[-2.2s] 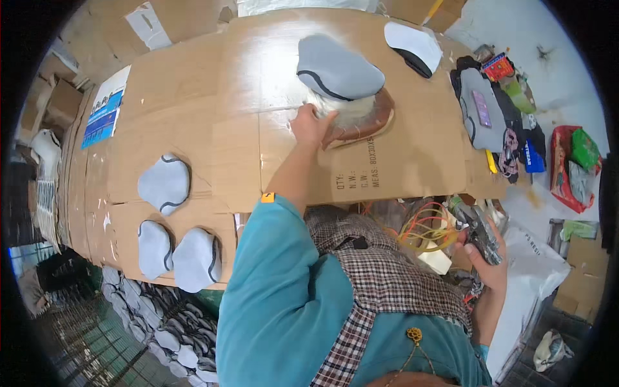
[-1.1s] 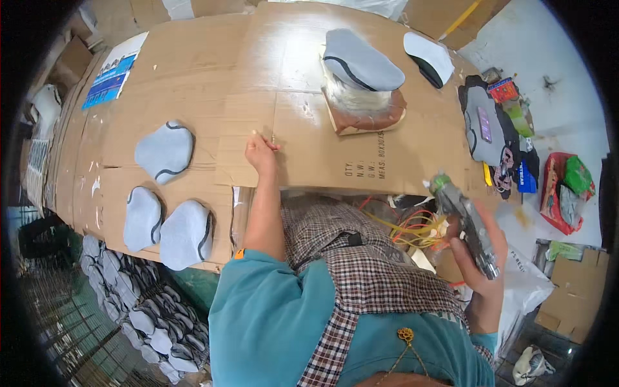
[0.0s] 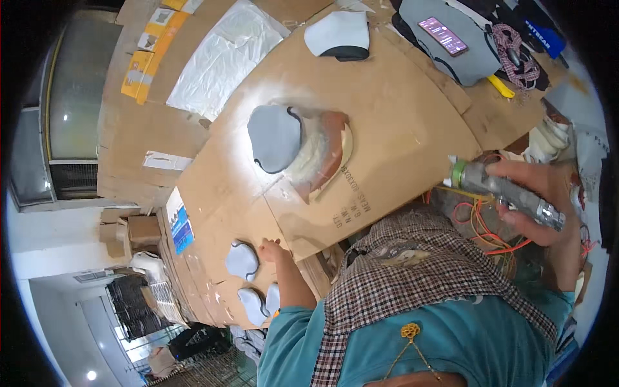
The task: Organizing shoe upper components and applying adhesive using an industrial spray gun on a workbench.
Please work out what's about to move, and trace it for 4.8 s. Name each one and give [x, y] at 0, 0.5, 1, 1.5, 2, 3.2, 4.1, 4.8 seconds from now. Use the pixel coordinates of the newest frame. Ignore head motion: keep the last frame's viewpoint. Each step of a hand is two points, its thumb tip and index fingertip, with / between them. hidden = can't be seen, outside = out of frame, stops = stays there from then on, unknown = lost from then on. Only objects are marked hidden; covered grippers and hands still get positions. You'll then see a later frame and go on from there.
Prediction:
metal spray gun: [507, 192] [474, 104] [409, 133] [357, 231] [404, 277] [455, 31] [350, 126] [282, 183]
gray shoe upper with black trim: [274, 136] [274, 136] [274, 136] [274, 136] [274, 136] [274, 136] [227, 197] [218, 223]
left hand: [265, 238]/[268, 242] [265, 252]/[269, 252] [261, 244]/[257, 246] [262, 241]/[257, 242] [260, 244]/[256, 244] [282, 170]/[285, 175] [201, 221]/[205, 224] [225, 224]/[230, 222]
right hand: [517, 210]/[504, 165] [494, 147]/[462, 85] [433, 206]/[392, 129] [354, 286]/[356, 173] [382, 334]/[422, 203] [470, 55]/[429, 6] [361, 152]/[342, 111] [284, 208]/[281, 167]

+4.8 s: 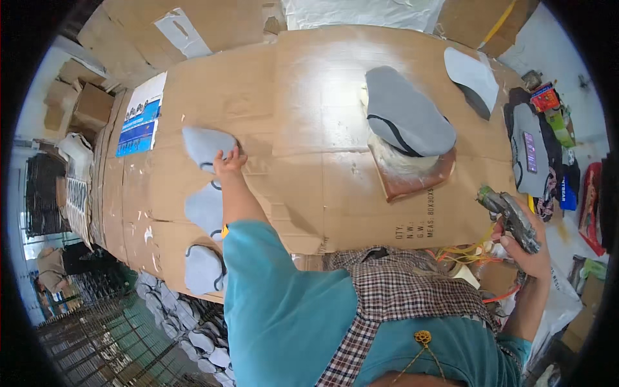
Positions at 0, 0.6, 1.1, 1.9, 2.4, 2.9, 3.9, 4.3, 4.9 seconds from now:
metal spray gun: [511, 217] [534, 228] [540, 273] [504, 329] [498, 341] [494, 339] [503, 348] [525, 315] [567, 233]
gray shoe upper with black trim: [406, 112] [406, 112] [406, 112] [406, 112] [406, 112] [410, 113] [412, 119] [412, 121] [412, 128]
left hand: [219, 152]/[224, 153] [258, 165]/[263, 165] [296, 191]/[304, 196] [347, 172]/[346, 169] [341, 172]/[340, 166] [373, 122]/[371, 111] [384, 134]/[378, 126] [378, 142]/[373, 135] [352, 147]/[345, 142]
right hand: [504, 239]/[508, 199] [527, 249]/[532, 215] [534, 288]/[542, 260] [493, 342]/[510, 316] [483, 362]/[509, 322] [475, 357]/[503, 320] [485, 364]/[512, 334] [509, 336]/[531, 297] [563, 249]/[565, 216]

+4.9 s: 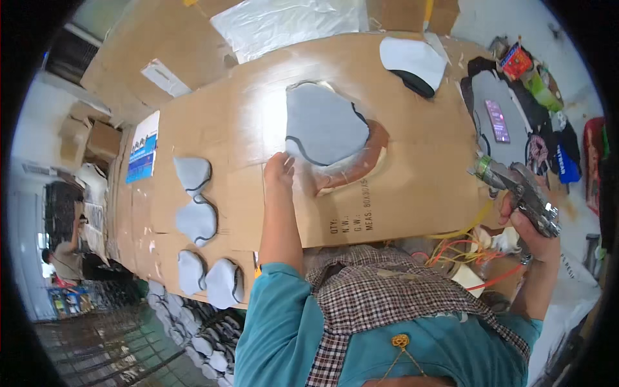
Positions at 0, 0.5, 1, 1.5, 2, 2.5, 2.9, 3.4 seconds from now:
metal spray gun: [520, 192] [537, 215] [548, 206] [558, 205] [560, 203] [550, 177] [489, 185] [304, 215]
gray shoe upper with black trim: [325, 124] [325, 124] [325, 124] [325, 124] [325, 124] [324, 123] [291, 140] [165, 203]
left hand: [284, 155]/[282, 152] [266, 155]/[270, 153] [269, 156]/[272, 155] [274, 156]/[275, 154] [313, 175]/[311, 174] [315, 165]/[315, 165] [251, 163]/[255, 159] [134, 211]/[136, 212]
right hand: [512, 217]/[513, 169] [537, 237]/[536, 206] [554, 230]/[552, 192] [564, 227]/[560, 179] [563, 228]/[563, 181] [554, 205]/[546, 168] [493, 211]/[481, 171] [307, 243]/[307, 201]

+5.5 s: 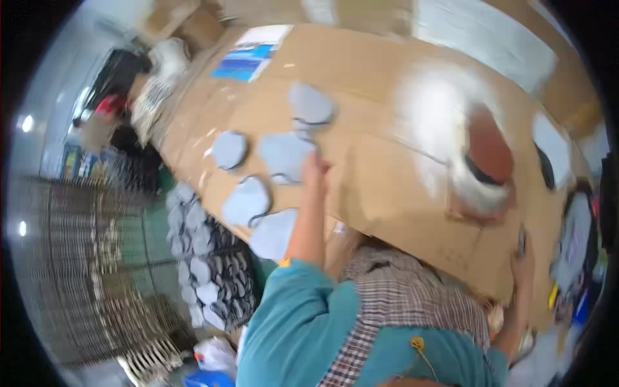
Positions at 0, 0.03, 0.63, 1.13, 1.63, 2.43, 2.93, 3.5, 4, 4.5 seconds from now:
metal spray gun: [521, 244] [523, 242] [519, 249] [519, 253] [535, 239] [535, 239] hidden hidden hidden hidden
left hand: [311, 153]/[314, 159] [319, 157]/[321, 164] [443, 173]/[439, 167] [434, 206]/[418, 189] [420, 198]/[411, 184] [401, 189]/[382, 183] stops
right hand: [515, 251]/[525, 231] [519, 249]/[530, 232] [528, 240]/[537, 230] [532, 239]/[536, 232] [521, 214]/[529, 201] [516, 196]/[522, 187] [520, 187]/[525, 182] [517, 187]/[522, 180] [516, 185]/[520, 179] [519, 188]/[523, 183]

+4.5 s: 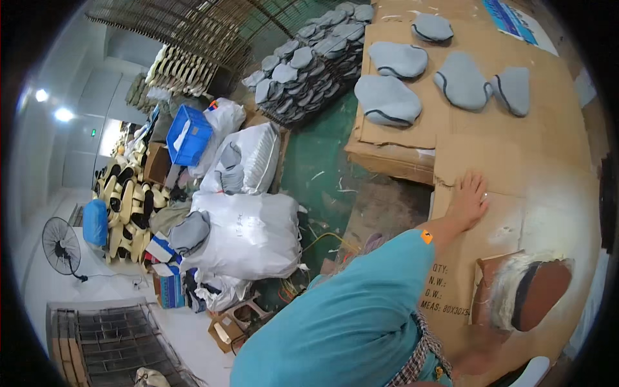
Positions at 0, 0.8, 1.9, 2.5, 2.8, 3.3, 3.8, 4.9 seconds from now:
left hand: [487, 202]/[484, 181] [430, 183]/[431, 182] [328, 198]/[330, 199] [308, 218]/[310, 219] [308, 222]/[310, 225] [304, 223]/[308, 227] [308, 223]/[309, 229] [291, 115]/[303, 110]
right hand: [492, 351]/[495, 356] [495, 342]/[500, 346] [484, 335]/[491, 339] [486, 335]/[493, 338] [485, 336]/[492, 340] [488, 334]/[493, 337] [486, 334]/[489, 338] [453, 331]/[459, 325]

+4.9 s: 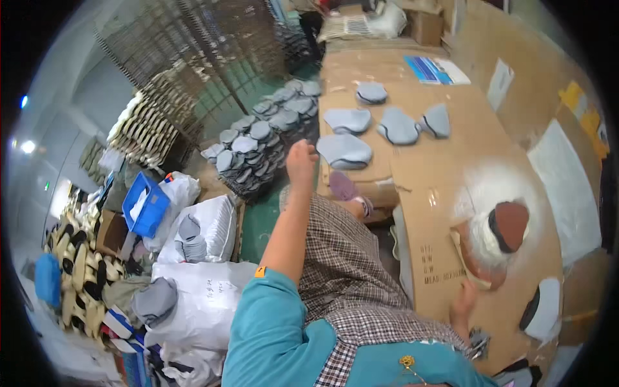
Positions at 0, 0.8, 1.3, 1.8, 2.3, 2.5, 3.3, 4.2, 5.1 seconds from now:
left hand: [303, 142]/[308, 141] [282, 156]/[289, 156] [333, 132]/[338, 137] [337, 131]/[341, 135] [340, 133]/[343, 136] [343, 133]/[346, 137] [343, 134]/[345, 138] [301, 142]/[296, 140] [154, 206]/[149, 207]
right hand: [461, 288]/[463, 280] [343, 220]/[340, 215] [349, 199]/[350, 201] [355, 198]/[354, 195] [355, 198]/[356, 200] [356, 200]/[355, 200] [353, 200]/[354, 201] [356, 205]/[355, 206] [341, 209]/[345, 212]

